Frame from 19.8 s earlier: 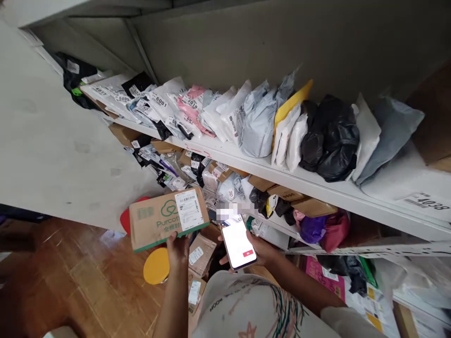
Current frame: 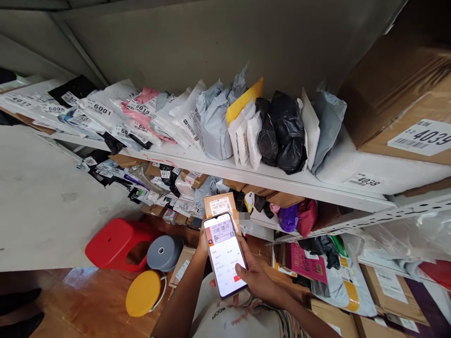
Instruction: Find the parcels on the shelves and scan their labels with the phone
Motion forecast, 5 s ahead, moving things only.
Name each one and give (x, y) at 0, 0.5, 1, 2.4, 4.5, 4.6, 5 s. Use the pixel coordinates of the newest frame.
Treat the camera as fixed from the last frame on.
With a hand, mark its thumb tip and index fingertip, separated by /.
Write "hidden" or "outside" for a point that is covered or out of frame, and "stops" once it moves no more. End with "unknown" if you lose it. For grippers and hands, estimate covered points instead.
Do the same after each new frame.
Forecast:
smartphone: (225, 253) (227, 253) (233, 247) (276, 233) hidden hidden outside
right hand: (235, 266)/(228, 239) (236, 269)/(227, 240) (238, 258)/(234, 229) (277, 254)/(282, 222) unknown

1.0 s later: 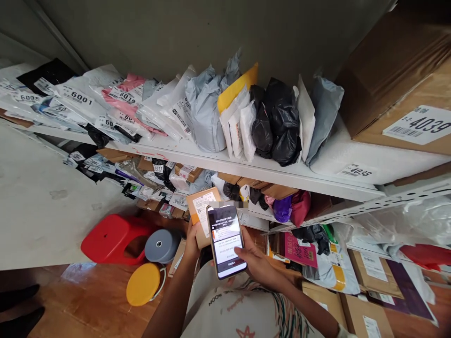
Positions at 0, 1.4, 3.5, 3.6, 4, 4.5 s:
smartphone: (227, 239) (270, 224) hidden hidden outside (442, 331)
small brown cardboard box: hidden hidden (320, 224) (320, 224) (320, 224) (301, 204)
right hand: (232, 250)/(229, 222) (270, 244)/(276, 213) unknown

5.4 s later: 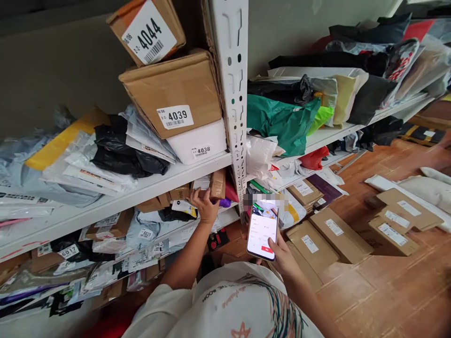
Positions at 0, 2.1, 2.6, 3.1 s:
smartphone: (263, 228) (205, 217) (205, 219) (212, 216)
right hand: (266, 238)/(264, 215) (212, 219)/(211, 203) (208, 244)/(212, 204) (214, 240)/(218, 202)

